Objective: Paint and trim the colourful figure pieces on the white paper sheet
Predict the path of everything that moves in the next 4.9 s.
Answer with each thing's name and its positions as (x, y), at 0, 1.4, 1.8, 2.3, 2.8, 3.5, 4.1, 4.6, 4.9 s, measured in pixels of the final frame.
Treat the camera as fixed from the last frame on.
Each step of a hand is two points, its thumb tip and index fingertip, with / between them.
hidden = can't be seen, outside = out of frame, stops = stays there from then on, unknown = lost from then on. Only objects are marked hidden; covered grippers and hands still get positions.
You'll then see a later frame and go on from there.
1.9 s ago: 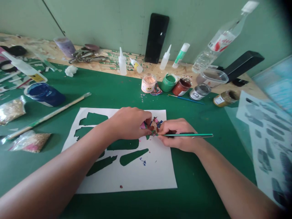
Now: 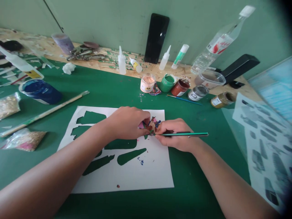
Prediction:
green craft knife: (181, 134) (181, 136) (181, 135) (181, 137) (182, 136) (182, 136) (188, 142) (175, 133) (173, 133)
white paper sheet with cut-out holes and colourful figure: (120, 149) (120, 149) (120, 149) (120, 149) (120, 149) (119, 149) (121, 133) (124, 131) (123, 130)
left hand: (147, 130)/(144, 125) (147, 130)/(143, 126) (147, 130)/(143, 126) (148, 131)/(143, 126) (147, 131)/(143, 126) (144, 134)/(144, 126) (138, 145)/(154, 138) (141, 134)/(148, 139) (142, 136)/(150, 135)
right hand: (157, 137)/(159, 139) (156, 138)/(157, 139) (155, 136)/(157, 138) (155, 138)/(156, 139) (155, 138)/(157, 139) (155, 137)/(156, 138) (158, 142)/(160, 145) (149, 140)/(150, 141) (149, 140)/(150, 141)

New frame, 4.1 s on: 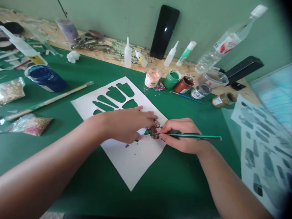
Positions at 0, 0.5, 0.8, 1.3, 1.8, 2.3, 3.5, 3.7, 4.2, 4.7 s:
green craft knife: (190, 136) (178, 127) (177, 127) (176, 128) (178, 134) (179, 135) (180, 141) (181, 140) (183, 133) (173, 130)
white paper sheet with cut-out holes and colourful figure: (125, 125) (128, 123) (127, 122) (127, 122) (127, 122) (127, 122) (127, 122) (127, 122) (130, 119) (130, 118)
left hand: (141, 136)/(156, 131) (145, 127)/(151, 132) (145, 128)/(153, 128) (145, 129)/(154, 127) (145, 129)/(154, 127) (144, 128)/(153, 127) (145, 129)/(156, 126) (145, 128)/(155, 126) (145, 129)/(154, 117) (141, 128)/(152, 119)
right hand: (161, 135)/(163, 137) (152, 133)/(154, 133) (152, 133)/(154, 133) (152, 134)/(153, 135) (151, 135)/(153, 137) (152, 135)/(154, 138) (152, 136)/(156, 141) (153, 134)/(157, 140) (152, 133)/(155, 136) (147, 134)/(150, 135)

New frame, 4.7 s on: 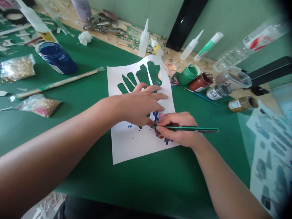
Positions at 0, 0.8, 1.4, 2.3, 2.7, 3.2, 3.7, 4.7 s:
green craft knife: (187, 128) (187, 135) (188, 134) (190, 131) (191, 131) (193, 133) (199, 130) (189, 140)
right hand: (157, 130)/(160, 131) (157, 130)/(161, 135) (158, 130)/(161, 135) (159, 132)/(160, 134) (160, 131)/(162, 135) (161, 130)/(163, 135) (167, 126)/(170, 129) (157, 127)/(160, 133)

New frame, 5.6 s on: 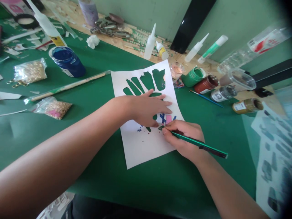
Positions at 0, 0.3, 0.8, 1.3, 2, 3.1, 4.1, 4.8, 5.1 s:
green craft knife: (195, 143) (195, 147) (195, 148) (196, 147) (198, 145) (199, 143) (216, 127) (205, 123) (199, 124)
white paper sheet with cut-out holes and colourful figure: (147, 114) (147, 114) (147, 114) (147, 114) (147, 114) (144, 115) (151, 156) stops
left hand: (157, 125)/(172, 114) (157, 125)/(171, 115) (158, 126)/(172, 114) (158, 126)/(171, 114) (159, 127)/(171, 113) (156, 121)/(166, 109) (164, 142)/(158, 121) (165, 115)/(167, 109) (165, 114)/(170, 112)
right hand: (164, 130)/(167, 135) (164, 131)/(166, 136) (165, 132)/(167, 137) (164, 133)/(168, 139) (165, 134)/(168, 139) (178, 126)/(172, 120) (188, 117)/(185, 116) (175, 121)/(175, 122) (172, 119)/(174, 125)

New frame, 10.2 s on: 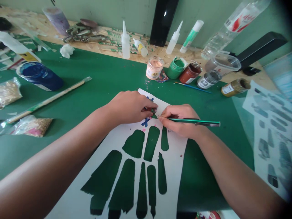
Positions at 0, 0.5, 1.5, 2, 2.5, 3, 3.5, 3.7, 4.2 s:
green craft knife: (190, 121) (190, 121) (176, 128) (180, 125) (196, 131) (200, 130) (204, 131) (204, 132) (202, 128)
white paper sheet with cut-out holes and colourful figure: (139, 159) (139, 159) (156, 154) (161, 155) (174, 156) (176, 155) (176, 155) (175, 155) (172, 153)
left hand: (150, 112)/(155, 108) (149, 112)/(156, 108) (149, 107)/(141, 75) (163, 112)/(157, 98) (166, 107)/(163, 94) (171, 105)/(161, 96) (170, 106)/(160, 97) (170, 105)/(160, 97) (170, 111)/(163, 99)
right hand: (160, 120)/(164, 124) (160, 119)/(165, 124) (156, 122)/(168, 117) (159, 117)/(170, 113) (171, 114)/(184, 116) (175, 111)/(188, 116) (179, 110)/(194, 115) (177, 111)/(189, 114) (177, 109)/(191, 113)

